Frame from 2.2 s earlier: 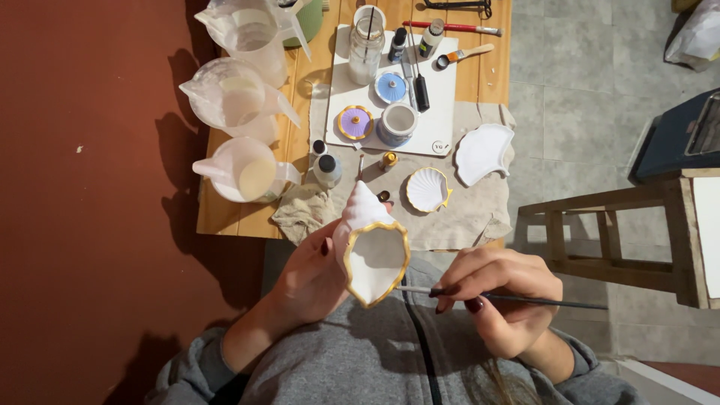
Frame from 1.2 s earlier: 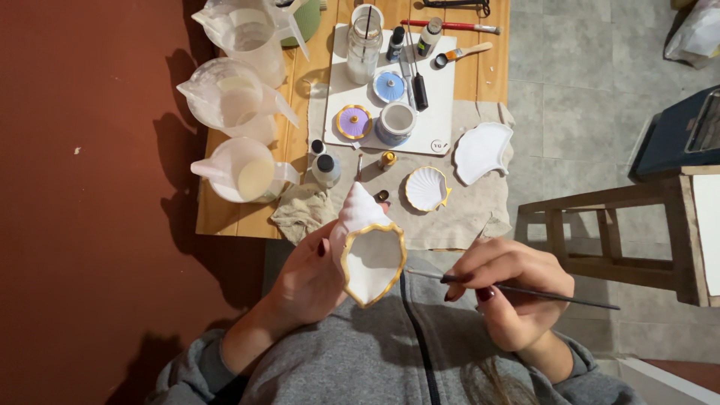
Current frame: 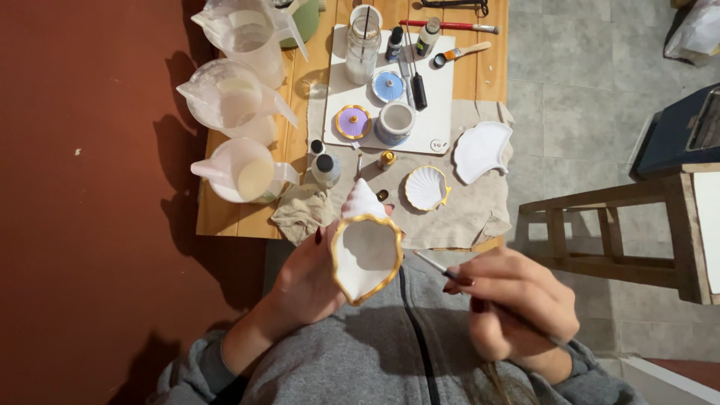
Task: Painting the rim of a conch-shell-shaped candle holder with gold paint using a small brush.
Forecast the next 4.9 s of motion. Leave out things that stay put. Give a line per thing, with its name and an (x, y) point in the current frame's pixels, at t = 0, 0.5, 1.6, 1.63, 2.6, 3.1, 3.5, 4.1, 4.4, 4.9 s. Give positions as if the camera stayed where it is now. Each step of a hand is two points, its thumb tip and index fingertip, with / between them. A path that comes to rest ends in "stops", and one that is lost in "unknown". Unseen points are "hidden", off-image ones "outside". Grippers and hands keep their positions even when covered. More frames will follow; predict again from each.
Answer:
thin black-handled paintbrush: (497, 303) (494, 323) (493, 335) (493, 337) (491, 341) (491, 340) (492, 342) (512, 291) (498, 289) (509, 330)
left hand: (325, 232)/(376, 210) (324, 228)/(375, 206) (322, 235)/(375, 210) (323, 235)/(375, 210) (324, 236)/(373, 209) (318, 231)/(375, 206) (323, 232)/(376, 207) (320, 234)/(372, 209) (321, 248)/(374, 218) (319, 253)/(375, 215)
right hand: (491, 287)/(478, 276) (464, 296)/(453, 284) (460, 308)/(455, 293) (458, 310)/(454, 296) (455, 314)/(450, 298) (453, 321)/(451, 298) (456, 325)/(453, 299) (483, 287)/(473, 286) (467, 290)/(458, 289) (468, 311)/(467, 301)

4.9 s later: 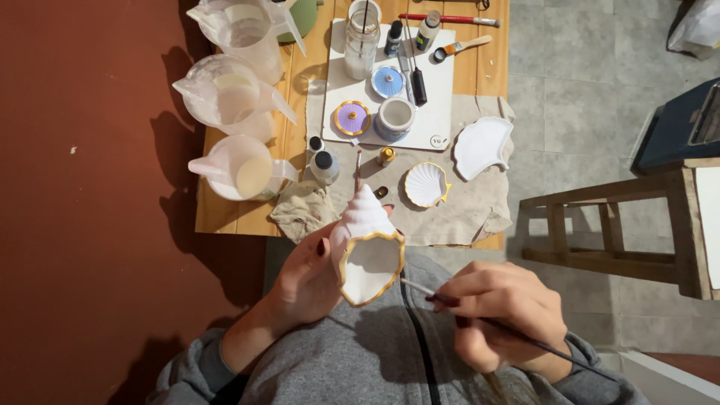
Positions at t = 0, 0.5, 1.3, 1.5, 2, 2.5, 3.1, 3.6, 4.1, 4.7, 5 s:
white conch-shell candle holder with gold rim: (368, 247) (367, 250) (368, 241) (372, 238) (387, 211) (361, 175) (362, 194) (365, 192) (365, 191) (408, 219) (425, 221)
thin black-handled paintbrush: (509, 330) (510, 326) (525, 238) (434, 196) (426, 182) (425, 183) (428, 194) (419, 192) (441, 191) (559, 280) (552, 303)
left hand: (318, 252)/(374, 215) (322, 248)/(370, 216) (316, 226)/(365, 216) (341, 213)/(396, 226) (340, 199)/(393, 204) (378, 209)/(356, 171) (356, 228)/(347, 177) (352, 220)/(354, 177) (345, 216)/(352, 179) (377, 235)/(399, 194) (391, 233)/(411, 202)
right hand: (467, 310)/(467, 301) (464, 304)/(464, 292) (502, 231)/(488, 206) (426, 215)/(396, 172) (419, 188)/(399, 163) (408, 178)/(404, 145) (421, 193)/(419, 189) (413, 191)/(411, 186) (432, 194)/(431, 189) (542, 273)/(534, 264) (539, 291)/(534, 277)

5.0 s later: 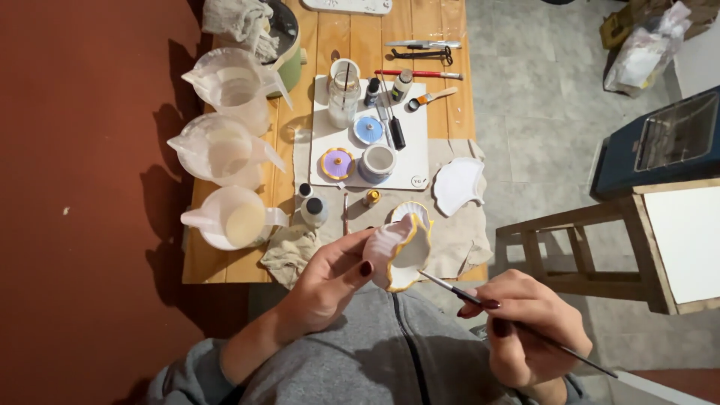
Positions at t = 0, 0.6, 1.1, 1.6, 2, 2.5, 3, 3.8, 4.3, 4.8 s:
thin black-handled paintbrush: (518, 324) (501, 341) (496, 341) (496, 344) (508, 342) (503, 336) (499, 347) stops
left hand: (366, 266)/(384, 234) (378, 278)/(390, 237) (382, 283)/(396, 238) (382, 285)/(396, 236) (388, 291)/(392, 229) stops
right hand: (506, 313)/(500, 300) (490, 326)/(487, 314) (486, 324)/(482, 310) (479, 342)/(478, 316) (503, 344)/(500, 316) (500, 332)/(492, 309) (489, 343)/(488, 316) (481, 358)/(484, 320) (484, 352)/(486, 320) (475, 362)/(479, 321)

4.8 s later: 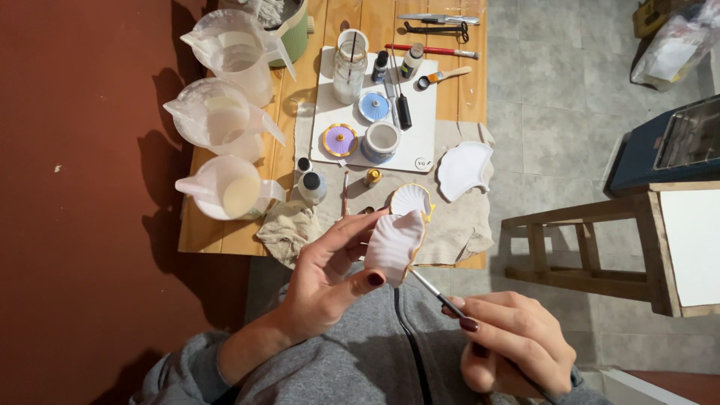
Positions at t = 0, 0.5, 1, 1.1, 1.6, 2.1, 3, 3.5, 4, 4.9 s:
thin black-handled paintbrush: (491, 342) (488, 342) (487, 344) (491, 343) (489, 342) (488, 346) (487, 328) (474, 331) (475, 335) (473, 338)
left hand: (381, 279)/(384, 214) (381, 278)/(386, 214) (380, 279)/(384, 215) (380, 278)/(385, 214) (382, 279)/(386, 214) (380, 280)/(384, 215) (358, 259)/(381, 232) stops
right hand: (466, 354)/(473, 313) (470, 357)/(475, 316) (468, 360)/(474, 315) (469, 363)/(475, 316) (472, 369)/(475, 317) (471, 370)/(473, 319) (478, 308)/(483, 309) (461, 318)/(468, 314) (458, 321)/(468, 321) (464, 317)/(469, 325)

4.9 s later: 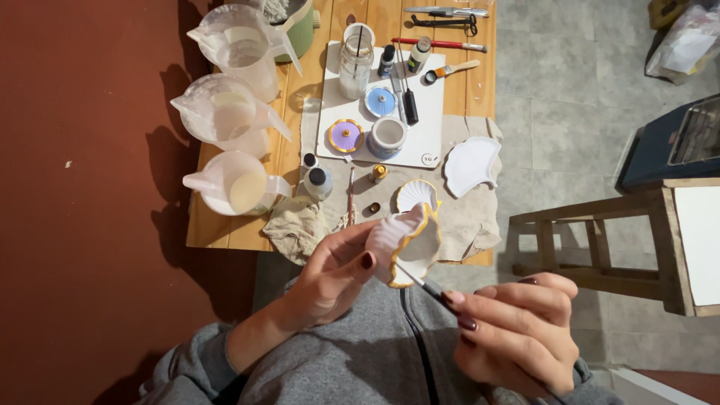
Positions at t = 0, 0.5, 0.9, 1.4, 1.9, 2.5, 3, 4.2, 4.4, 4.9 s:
white conch-shell candle holder with gold rim: (403, 245) (404, 245) (404, 245) (402, 246) (403, 246) (367, 228) (352, 224) (367, 219) (391, 230) (393, 237)
thin black-handled paintbrush: (479, 333) (505, 334) (482, 327) (481, 333) (477, 340) (499, 226) (406, 211) (512, 191) (577, 238) (499, 330)
left hand: (366, 256)/(392, 224) (363, 256)/(384, 227) (363, 253)/(386, 227) (363, 257)/(390, 229) (363, 255)/(387, 227) (336, 245)/(363, 208) (326, 235)/(349, 206) (338, 231)/(362, 202) (361, 240)/(385, 208) (373, 252)/(387, 218)
right hand: (470, 312)/(475, 320) (483, 320)/(493, 322) (466, 311)/(475, 310) (471, 321)/(480, 323) (469, 326)/(474, 329) (482, 222)/(482, 213) (397, 214)/(393, 208) (516, 193)/(511, 184) (606, 254)/(582, 232) (487, 313)/(473, 300)

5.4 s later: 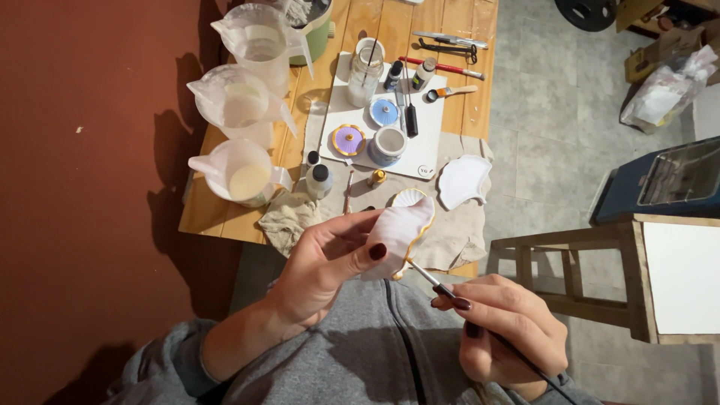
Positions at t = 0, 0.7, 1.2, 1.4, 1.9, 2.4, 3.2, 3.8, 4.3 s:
right hand: (478, 312)/(467, 297) (483, 313)/(471, 298) (479, 312)/(465, 301) (479, 317)/(468, 302) (494, 310)/(486, 296) (490, 309)/(479, 293) (488, 305)/(474, 289) (486, 310)/(472, 296) (484, 314)/(471, 298)

